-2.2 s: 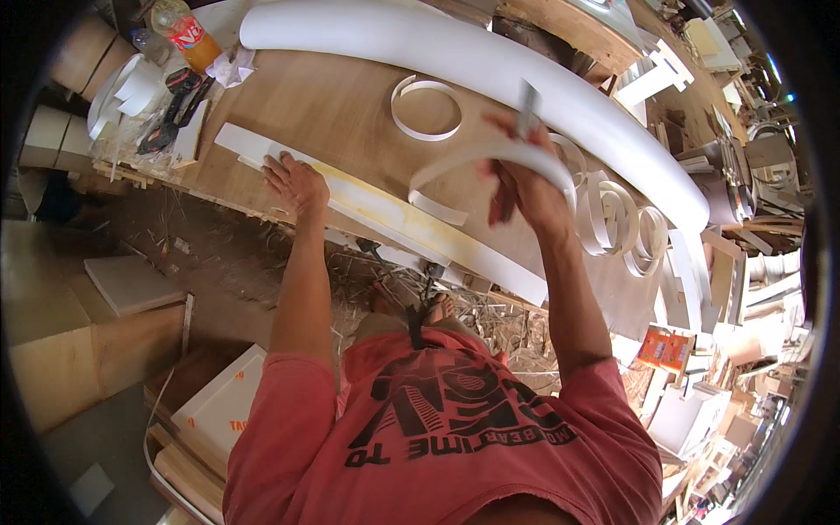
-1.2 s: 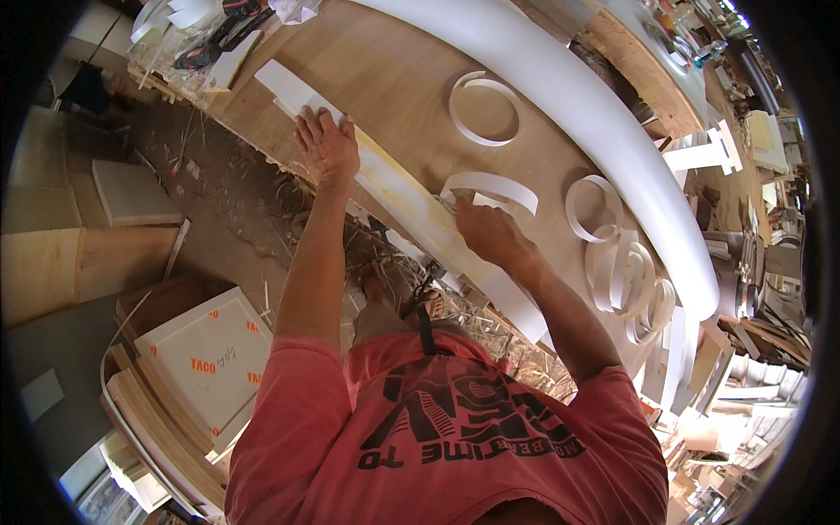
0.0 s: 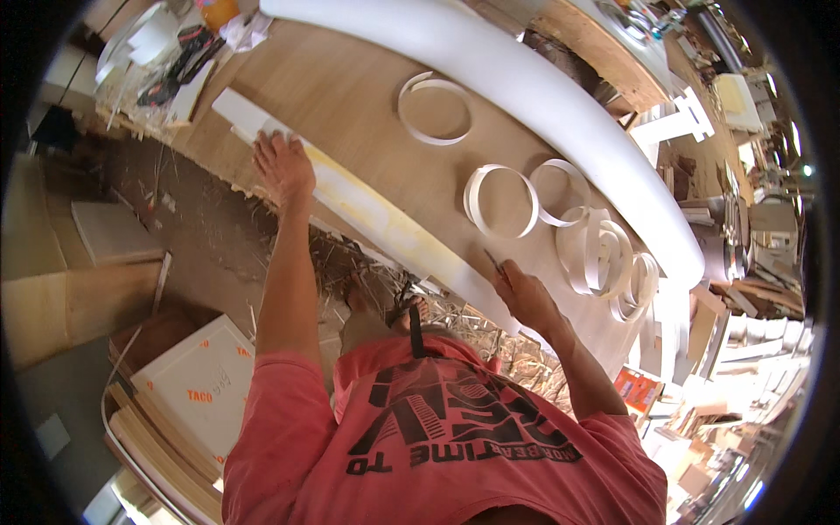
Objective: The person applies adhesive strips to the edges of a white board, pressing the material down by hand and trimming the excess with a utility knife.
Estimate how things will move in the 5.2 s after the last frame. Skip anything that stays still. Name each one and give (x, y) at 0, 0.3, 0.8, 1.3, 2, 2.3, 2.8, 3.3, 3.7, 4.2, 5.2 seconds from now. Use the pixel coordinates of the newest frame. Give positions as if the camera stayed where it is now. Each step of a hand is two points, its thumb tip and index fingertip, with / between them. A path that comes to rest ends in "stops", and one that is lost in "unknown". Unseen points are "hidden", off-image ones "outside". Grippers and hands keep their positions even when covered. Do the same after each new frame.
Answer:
long white board with yellow glue stain: (374, 217) (374, 217) (333, 196) (339, 202) (344, 210) (344, 217) (367, 246) (393, 168) (429, 154) (320, 132) (361, 153)
red utility knife: (501, 270) (473, 273) (478, 251) (470, 261) (471, 269) (481, 263) (505, 211) (518, 203) (567, 275) (473, 204) (472, 225)
wide flexible white laminate strip: (364, 230) (364, 230) (336, 248) (321, 229) (317, 228) (319, 233) (326, 226) (395, 239) (339, 205) (366, 228) (344, 203)
left hand: (294, 138)/(275, 132) (286, 149)/(263, 137) (379, 230)/(361, 206) (348, 220)/(344, 203) (368, 238)/(367, 218) (370, 237)/(373, 216) (377, 230)/(384, 215) (391, 228)/(390, 207) (383, 206)/(362, 184) (397, 232)/(384, 213) (406, 214)/(387, 208)
right hand: (495, 284)/(503, 272) (464, 302)/(474, 259) (469, 283)/(477, 249) (460, 290)/(462, 258) (458, 281)/(471, 281) (460, 268)/(468, 275) (478, 234)/(481, 242) (483, 212)/(490, 220) (531, 274)/(536, 276) (449, 210)/(453, 219) (446, 219)/(444, 230)

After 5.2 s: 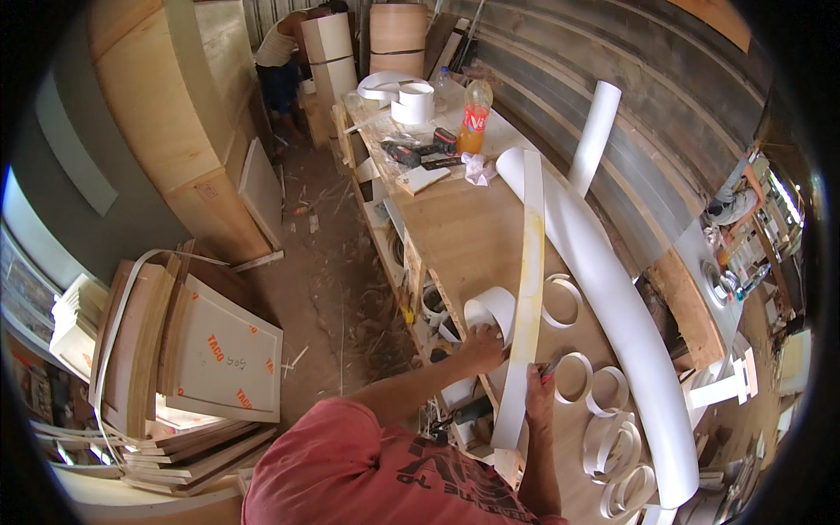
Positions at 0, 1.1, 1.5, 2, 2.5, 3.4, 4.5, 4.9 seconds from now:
long white board with yellow glue stain: (530, 289) (501, 312) (482, 323) (478, 338) (480, 344) (480, 335) (479, 341) (476, 331)
red utility knife: (546, 377) (540, 408) (537, 415) (533, 431) (529, 436) (525, 428) (523, 434) (503, 422)
wide flexible white laminate strip: (491, 315) (479, 297) (505, 308) stops
left hand: (502, 357)/(491, 348) (446, 265)/(448, 252) (441, 260)/(437, 241) (431, 257)/(430, 244) (442, 248)/(429, 234) (504, 369)/(502, 357) stops
right hand: (533, 365)/(527, 372) (524, 399)/(524, 405) (524, 408)/(525, 409) (524, 426)/(525, 427) (524, 436)/(530, 436) (519, 428)/(527, 429) (524, 436)/(529, 422) (497, 422)/(516, 399)

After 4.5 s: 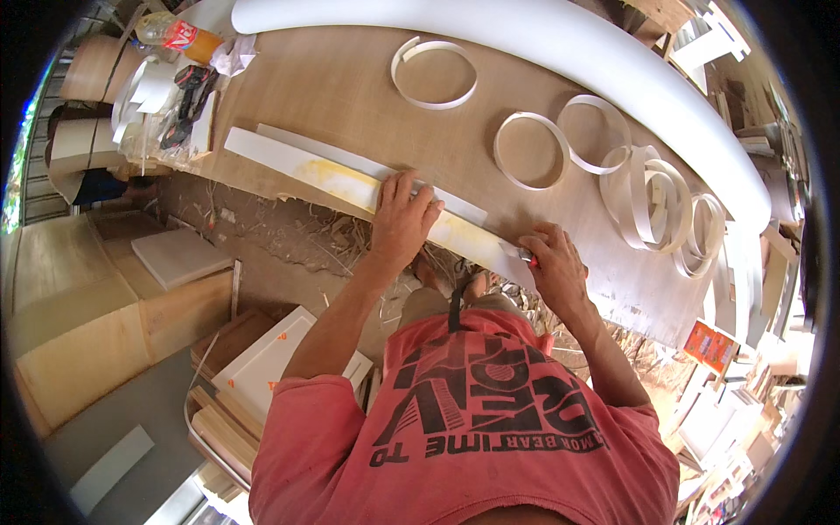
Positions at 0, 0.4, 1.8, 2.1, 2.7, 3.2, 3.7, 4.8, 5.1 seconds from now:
long white board with yellow glue stain: (388, 206) (380, 197) (385, 196) (384, 199) (378, 193) (376, 189) (370, 193) (370, 191) (379, 197)
red utility knife: (530, 259) (495, 263) (497, 255) (494, 259) (492, 256) (497, 257) (491, 256) (479, 251) (476, 252)
left hand: (440, 204)/(427, 192) (441, 206)/(430, 192) (369, 173)/(355, 155) (369, 177)/(357, 156) (342, 156)/(331, 142) (294, 137)/(283, 129) (286, 143)/(280, 130) (306, 149)/(280, 127) (303, 148)/(281, 125)
right hand: (533, 258)/(526, 239) (490, 267)/(490, 226) (497, 261)/(492, 225) (495, 262)/(489, 229) (495, 262)/(489, 226) (495, 265)/(490, 226) (489, 260)/(482, 222) (478, 256)/(474, 219) (471, 259)/(471, 221)

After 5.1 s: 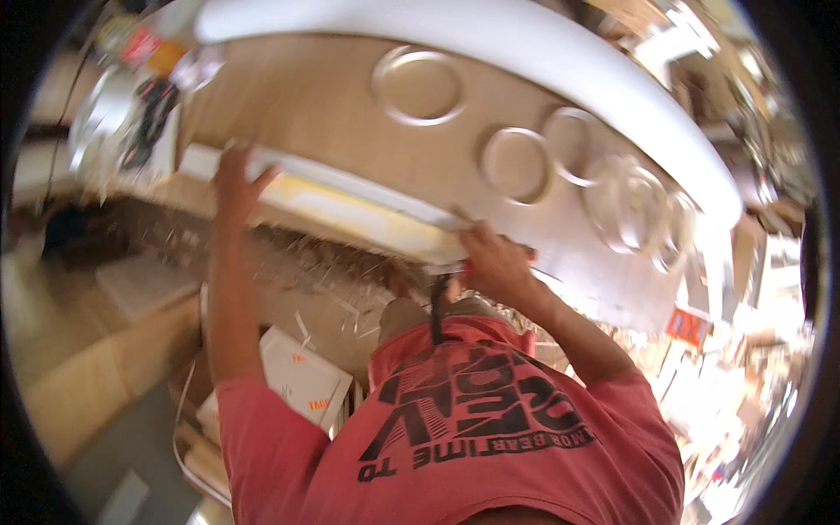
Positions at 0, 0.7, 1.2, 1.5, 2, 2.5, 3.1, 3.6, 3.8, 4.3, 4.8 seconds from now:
red utility knife: (466, 268) (468, 264) (471, 264) (493, 234) (311, 152) (251, 151) (289, 160) (412, 207) (468, 230) (415, 188) (257, 151)
left hand: (271, 171)/(247, 146) (259, 171)/(233, 172) (289, 183)/(265, 174) (291, 183)/(267, 173) (298, 184)/(281, 176) (302, 188)/(286, 179) (300, 186)/(281, 179) (292, 187)/(270, 179) (286, 187)/(267, 178) (292, 186)/(276, 178) (302, 187)/(285, 178)
right hand: (462, 275)/(459, 237) (467, 271)/(461, 233) (468, 269)/(461, 232) (474, 243)/(476, 215) (303, 165)/(315, 153) (251, 156)/(266, 153) (285, 167)/(303, 164) (413, 211)/(424, 200) (471, 235)/(482, 230) (417, 199)/(423, 185) (248, 156)/(255, 145)

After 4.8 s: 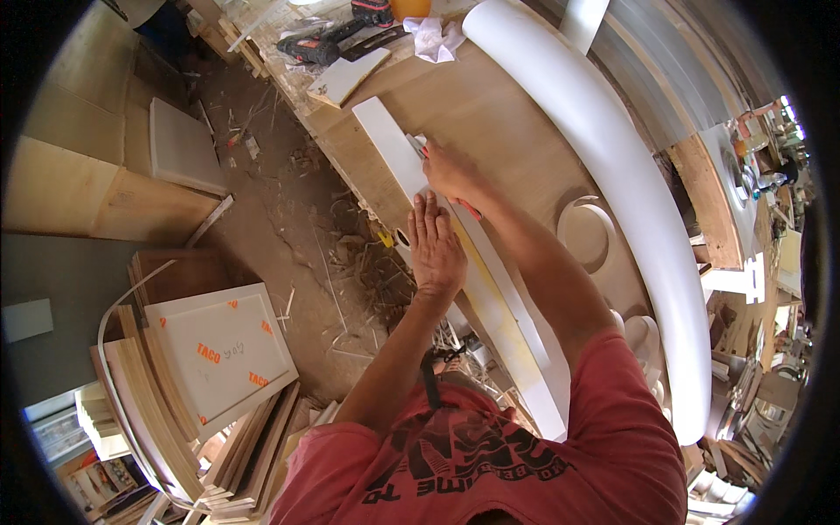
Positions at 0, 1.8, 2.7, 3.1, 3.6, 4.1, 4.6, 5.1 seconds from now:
red utility knife: (434, 163) (566, 340) (475, 235) (494, 271) (545, 371) (554, 349) (641, 295) (486, 238)
wide flexible white laminate strip: (488, 252) (512, 291) (504, 271) (504, 271) (504, 271) (495, 264) (466, 202) (466, 202)
right hand: (427, 160)/(434, 154) (550, 345)/(557, 337) (476, 237)/(481, 223) (496, 276)/(500, 267) (545, 377)/(550, 369) (545, 335)/(545, 336) (624, 283)/(615, 294) (480, 247)/(489, 243)

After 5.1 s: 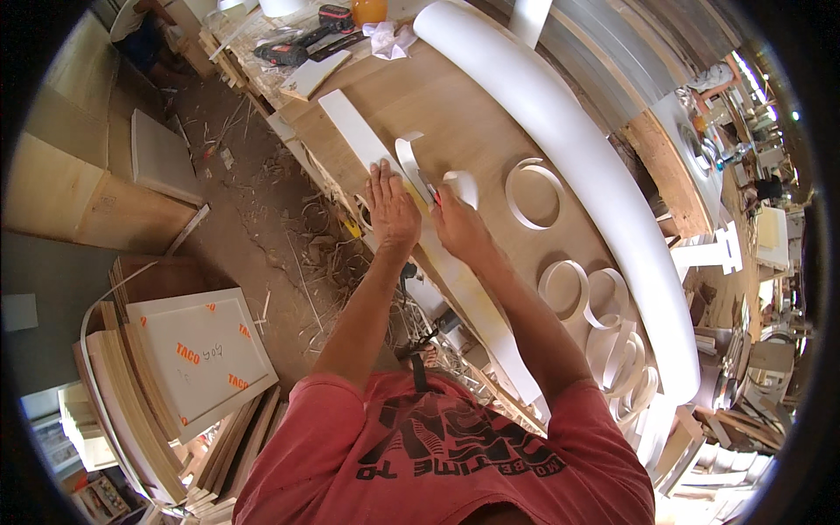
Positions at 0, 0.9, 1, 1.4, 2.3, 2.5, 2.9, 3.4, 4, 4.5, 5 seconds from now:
red utility knife: (437, 199) (430, 194) (430, 195) (439, 211) (512, 278) (514, 273) (530, 196) (635, 235) (445, 212) (432, 211) (451, 233)
wide flexible white laminate strip: (423, 184) (423, 184) (423, 184) (423, 184) (431, 216) (431, 218) (417, 177) (423, 183) stops
left hand: (405, 191)/(395, 174) (405, 191)/(398, 176) (404, 191)/(397, 175) (405, 194)/(395, 177) (387, 184)/(377, 166) (389, 182)/(379, 164) (387, 190)/(378, 168) (398, 192)/(390, 174) (404, 199)/(407, 173) stops
right hand: (432, 208)/(440, 205) (429, 201)/(435, 194) (430, 203)/(435, 196) (437, 215)/(443, 211) (502, 288)/(509, 281) (505, 283)/(513, 280) (511, 204)/(513, 209) (601, 230)/(602, 212) (445, 217)/(451, 217) (437, 219)/(438, 216) (454, 241)/(455, 233)

